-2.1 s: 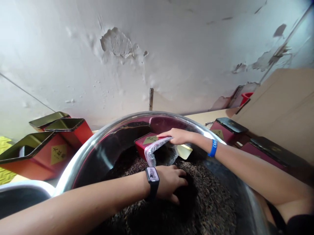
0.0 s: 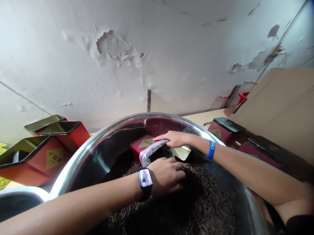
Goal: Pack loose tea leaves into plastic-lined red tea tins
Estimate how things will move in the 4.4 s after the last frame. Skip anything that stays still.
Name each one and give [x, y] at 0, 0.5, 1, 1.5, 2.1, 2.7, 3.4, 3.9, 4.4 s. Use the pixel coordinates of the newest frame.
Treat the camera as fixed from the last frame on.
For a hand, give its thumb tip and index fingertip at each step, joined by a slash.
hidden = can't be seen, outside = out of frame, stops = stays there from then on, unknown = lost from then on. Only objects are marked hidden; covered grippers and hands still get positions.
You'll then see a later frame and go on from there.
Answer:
red tea tin with plastic liner: [151, 151] [152, 151] [154, 150] [157, 155] [154, 150] [157, 155] [154, 150] [156, 155] [151, 150]
left hand: [180, 189]/[181, 176] [175, 192]/[180, 187] [166, 159]/[164, 161] [185, 220]/[192, 189] [177, 165]/[178, 167] [183, 220]/[190, 189] [169, 161]/[167, 162] [180, 221]/[183, 189] [173, 166]/[173, 167]

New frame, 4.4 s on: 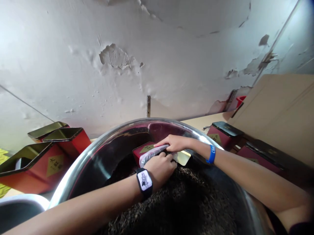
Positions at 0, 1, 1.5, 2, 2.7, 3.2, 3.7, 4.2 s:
red tea tin with plastic liner: [151, 155] [154, 152] [155, 152] [156, 157] [157, 154] [157, 157] [157, 159] [156, 157]
left hand: [173, 172]/[173, 173] [177, 219]/[181, 201] [162, 156]/[164, 154] [180, 222]/[186, 198] [167, 152]/[171, 150] [186, 200]/[184, 193] outside/[181, 199] [175, 201]/[181, 191]
right hand: [170, 149]/[155, 147] [160, 139]/[159, 142] [165, 141]/[155, 141] [166, 142]/[156, 142] stops

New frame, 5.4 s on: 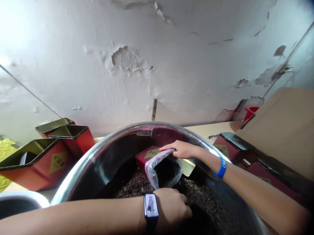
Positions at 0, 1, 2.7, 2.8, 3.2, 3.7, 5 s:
red tea tin with plastic liner: [159, 166] [159, 169] [166, 144] [166, 144] [162, 152] [159, 149] [157, 148]
left hand: [183, 219]/[182, 215] [172, 228]/[175, 227] [165, 143]/[162, 145] [166, 145]/[161, 148] [165, 166]/[165, 161] [160, 143]/[158, 146] [141, 151]/[136, 154]

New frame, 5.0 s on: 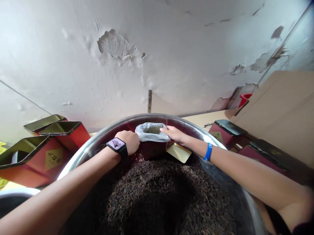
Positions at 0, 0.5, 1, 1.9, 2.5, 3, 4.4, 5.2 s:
red tea tin with plastic liner: [153, 139] [154, 138] [153, 141] [154, 147] [155, 149] [156, 156] [156, 150] [154, 156]
left hand: [137, 143]/[132, 146] [140, 137]/[141, 142] [140, 151]/[141, 151] [175, 221]/[182, 196] [170, 165]/[168, 165] [178, 219]/[185, 193] [161, 145]/[162, 134] [153, 149]/[161, 140]
right hand: [160, 129]/[161, 132] [161, 129]/[160, 132] [161, 135]/[162, 137] [170, 142]/[157, 132] [169, 151]/[154, 139] [168, 153]/[155, 140] [160, 136]/[156, 132] [159, 205]/[143, 191]

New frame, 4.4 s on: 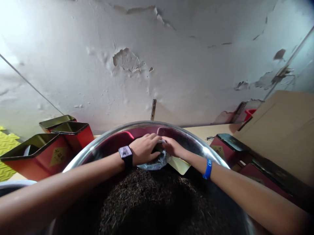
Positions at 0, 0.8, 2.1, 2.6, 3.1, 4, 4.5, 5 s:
red tea tin with plastic liner: [154, 157] [152, 163] [152, 161] [153, 152] [149, 149] [151, 157] [151, 157] [150, 154]
left hand: [160, 152]/[162, 141] [151, 155]/[160, 148] [153, 152]/[156, 146] [146, 143]/[153, 141] [145, 138]/[145, 141] [151, 144]/[156, 142] [151, 144]/[156, 142] [146, 142]/[150, 142]
right hand: [159, 144]/[156, 139] [151, 214]/[137, 197] [154, 195]/[141, 199] [148, 165]/[143, 164] [157, 231]/[150, 206] [151, 160]/[148, 160] [154, 162]/[151, 163] [147, 203]/[135, 193]

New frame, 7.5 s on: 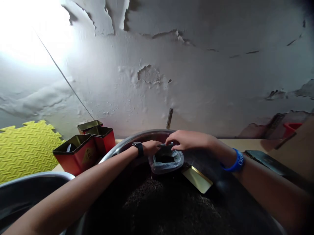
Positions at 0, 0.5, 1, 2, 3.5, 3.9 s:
red tea tin with plastic liner: [166, 161] [165, 159] [165, 159] [155, 158] stops
right hand: [173, 150]/[166, 149] [187, 138]/[187, 140] [173, 168]/[171, 167] [164, 162]/[161, 161] [160, 217]/[152, 207] outside

